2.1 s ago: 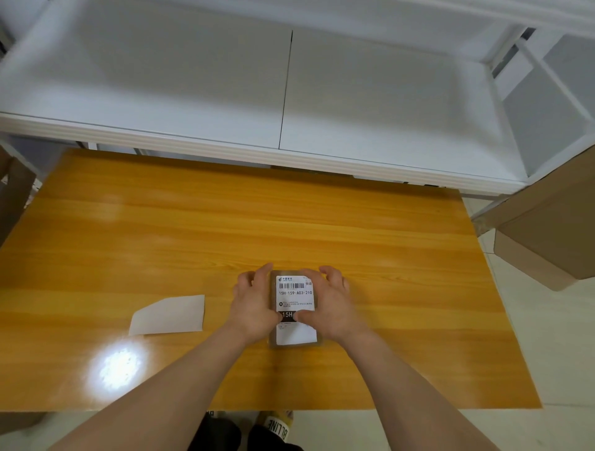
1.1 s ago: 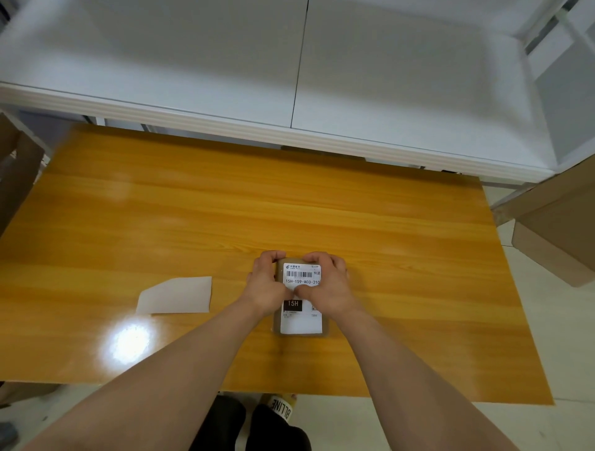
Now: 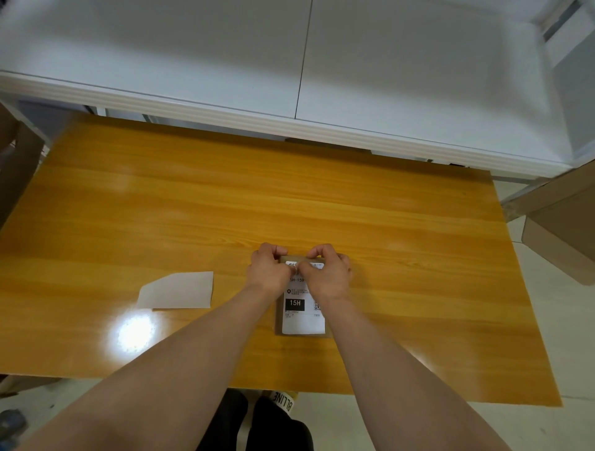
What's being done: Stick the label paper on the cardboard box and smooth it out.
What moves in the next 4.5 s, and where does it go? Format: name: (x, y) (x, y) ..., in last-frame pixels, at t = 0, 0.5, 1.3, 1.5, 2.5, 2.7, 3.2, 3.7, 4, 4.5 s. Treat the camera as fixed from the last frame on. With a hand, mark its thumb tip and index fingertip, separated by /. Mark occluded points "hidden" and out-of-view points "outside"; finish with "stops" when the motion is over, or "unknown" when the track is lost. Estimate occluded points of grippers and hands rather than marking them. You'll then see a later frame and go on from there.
small cardboard box with white shipping label: (303, 297) (297, 288) (296, 293) (296, 292) (296, 294) (295, 294) (294, 296) (296, 294) (298, 281) (297, 281)
left hand: (294, 266)/(285, 252) (283, 265)/(270, 232) (292, 282)/(285, 249) (292, 274)/(289, 249) (302, 289)/(294, 240) (303, 292)/(297, 244) (299, 259)/(301, 249) (299, 249)/(297, 250) (270, 243)/(264, 249) (299, 280)/(294, 246)
right hand: (303, 262)/(308, 255) (291, 272)/(305, 239) (297, 278)/(302, 248) (298, 269)/(302, 248) (297, 302)/(310, 248) (299, 303)/(307, 250) (302, 263)/(305, 251) (301, 252)/(306, 244) (311, 255)/(317, 240) (298, 281)/(305, 253)

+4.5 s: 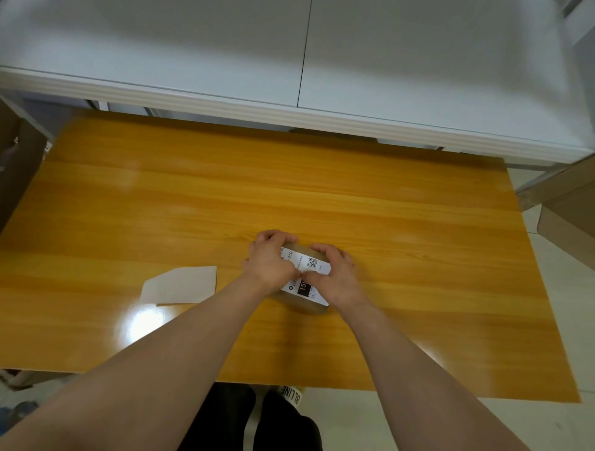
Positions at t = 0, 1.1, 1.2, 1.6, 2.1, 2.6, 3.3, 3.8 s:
left hand: (303, 273)/(298, 238) (303, 249)/(306, 233) (309, 256)/(304, 232) (315, 275)/(312, 241) (316, 259)/(313, 243) (323, 252)/(313, 239) (327, 278)/(324, 244) (330, 264)/(323, 247)
right hand: (302, 275)/(310, 246) (306, 245)/(312, 239) (321, 253)/(329, 236) (319, 275)/(322, 247) (325, 260)/(322, 247) (332, 255)/(335, 237) (326, 276)/(330, 253) (332, 261)/(330, 253)

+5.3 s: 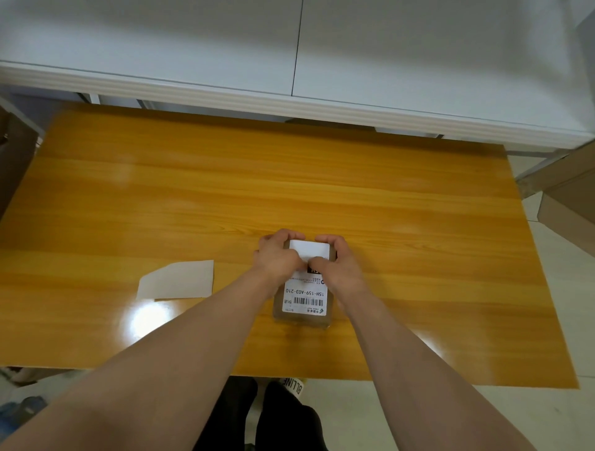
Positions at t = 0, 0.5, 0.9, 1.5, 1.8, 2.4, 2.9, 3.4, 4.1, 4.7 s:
left hand: (306, 268)/(309, 238) (308, 255)/(306, 240) (306, 246)/(305, 239) (310, 246)/(303, 229) (316, 265)/(317, 239) (319, 249)/(314, 231) (313, 243)/(311, 223) (313, 238)/(310, 222) (286, 238)/(277, 245) (300, 263)/(309, 229)
right hand: (311, 264)/(316, 242) (309, 246)/(310, 239) (312, 241)/(312, 241) (326, 241)/(327, 228) (313, 264)/(320, 234) (316, 244)/(317, 238) (320, 243)/(317, 241) (319, 238)/(315, 240) (314, 237)/(318, 231) (301, 265)/(305, 242)

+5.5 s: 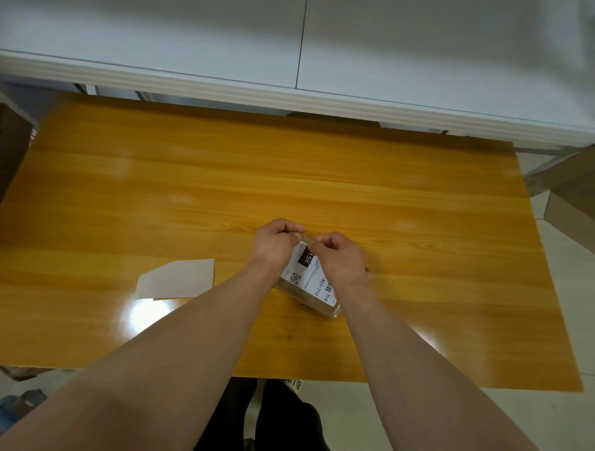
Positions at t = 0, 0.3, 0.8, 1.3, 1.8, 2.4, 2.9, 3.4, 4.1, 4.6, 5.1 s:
left hand: (297, 237)/(306, 231) (307, 244)/(305, 226) (312, 270)/(317, 239) (321, 256)/(318, 238) (329, 250)/(317, 233) (325, 274)/(323, 242) (325, 258)/(324, 245) (336, 262)/(322, 229) (332, 281)/(326, 247) (335, 274)/(325, 247) (338, 263)/(326, 248)
right hand: (306, 239)/(307, 232) (323, 234)/(327, 226) (314, 265)/(317, 241) (321, 248)/(317, 237) (343, 248)/(338, 236) (332, 271)/(333, 248) (337, 254)/(333, 247) (330, 281)/(336, 245) (329, 286)/(334, 249) (334, 273)/(334, 248) (339, 262)/(336, 249)

